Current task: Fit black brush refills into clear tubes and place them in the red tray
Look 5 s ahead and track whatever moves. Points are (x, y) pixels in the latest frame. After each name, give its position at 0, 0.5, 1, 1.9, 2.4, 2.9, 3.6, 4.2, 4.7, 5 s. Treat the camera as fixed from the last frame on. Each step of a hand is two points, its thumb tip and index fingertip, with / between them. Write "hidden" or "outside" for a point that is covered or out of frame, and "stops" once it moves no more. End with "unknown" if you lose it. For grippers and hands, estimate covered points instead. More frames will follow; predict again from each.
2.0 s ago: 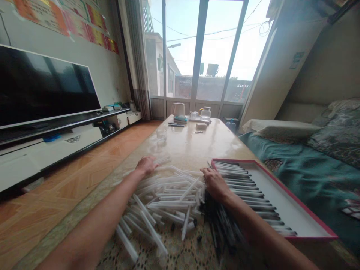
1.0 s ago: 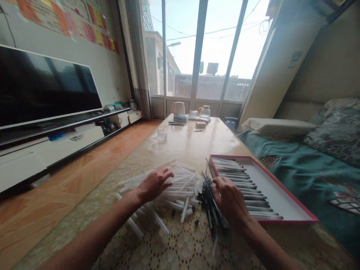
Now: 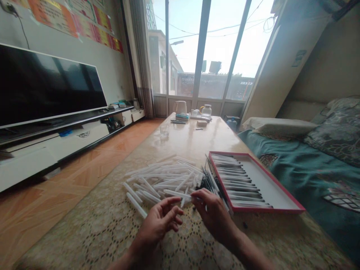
clear plastic tube: (178, 194) (168, 205) (168, 201) (170, 192) (174, 185) (173, 192) (173, 183) (170, 189) stops
black brush refill: hidden (214, 204) (208, 192) (171, 192) (175, 185) (174, 192) (174, 184) (171, 189) stops
small black end cap: (194, 208) (194, 208) (194, 208) (195, 207) (197, 192) (194, 195) (184, 196) (188, 194) (196, 191) (195, 190)
left hand: (180, 208)/(181, 204) (171, 203)/(172, 205) (166, 203)/(167, 199) (165, 195)/(167, 191) (173, 184)/(174, 182) (177, 190)/(177, 191) (179, 181)/(177, 185) (174, 188)/(174, 190) (170, 188)/(170, 187) (168, 191)/(168, 188)
right hand: (195, 199)/(190, 200) (222, 216)/(214, 218) (218, 189)/(215, 193) (198, 204)/(195, 207) (197, 186)/(197, 187) (193, 195)/(194, 197) (184, 193)/(184, 197) (191, 195)/(189, 198) (197, 194)/(197, 191) (196, 195)/(197, 191)

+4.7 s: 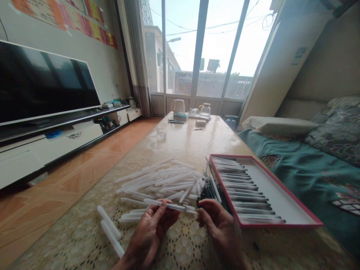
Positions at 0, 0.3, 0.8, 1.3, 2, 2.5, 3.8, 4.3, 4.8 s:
clear plastic tube: (165, 205) (167, 205) (168, 209) (168, 210) (168, 209) (170, 206) (172, 206) (173, 210) (193, 192)
black brush refill: (168, 205) (170, 205) (170, 209) (170, 210) (170, 209) (172, 206) (174, 206) (175, 210) (193, 192)
small black end cap: (198, 205) (197, 204) (190, 214) (190, 215) (191, 213) (193, 209) (194, 211) (195, 214) hidden
left hand: (168, 203)/(168, 202) (165, 206)/(165, 202) (171, 207)/(172, 206) (172, 209)/(173, 209) (173, 208)/(174, 208) (173, 206)/(175, 205) (175, 206)/(178, 205) (181, 210)/(183, 209) (173, 207)/(172, 202)
right hand: (200, 211)/(200, 205) (199, 212)/(199, 207) (190, 218)/(190, 218) (191, 215)/(192, 225) (191, 211)/(190, 219) (193, 208)/(192, 216) (196, 207)/(194, 221) (198, 208)/(192, 211) (204, 207)/(200, 205)

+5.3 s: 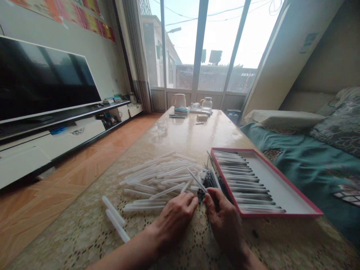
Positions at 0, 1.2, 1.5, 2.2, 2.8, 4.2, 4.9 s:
clear plastic tube: (197, 181) (186, 198) (186, 197) (185, 207) (211, 178) hidden hidden
black brush refill: (197, 181) (186, 198) (186, 197) (185, 207) (211, 178) hidden hidden
small clear pen tip: (197, 199) (169, 194) (168, 193) (174, 204) hidden hidden hidden
clear plastic tube: hidden hidden hidden hidden hidden (193, 179) (170, 193)
left hand: (192, 210)/(202, 208) (169, 191)/(168, 192) (170, 191)/(169, 193) (178, 202)/(175, 203) (175, 193)/(174, 186) (165, 188)/(163, 188) (171, 192)/(175, 190)
right hand: (208, 196)/(204, 193) (204, 208)/(198, 204) (203, 207)/(197, 204) (194, 211)/(197, 221) (216, 187)/(211, 186) (195, 180)/(190, 177) (202, 197)/(198, 199)

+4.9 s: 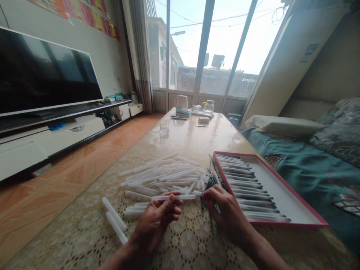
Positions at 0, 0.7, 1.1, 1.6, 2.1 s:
right hand: (207, 203)/(203, 205) (201, 213)/(199, 214) (200, 216)/(197, 217) (222, 204)/(210, 205) (214, 199)/(209, 203)

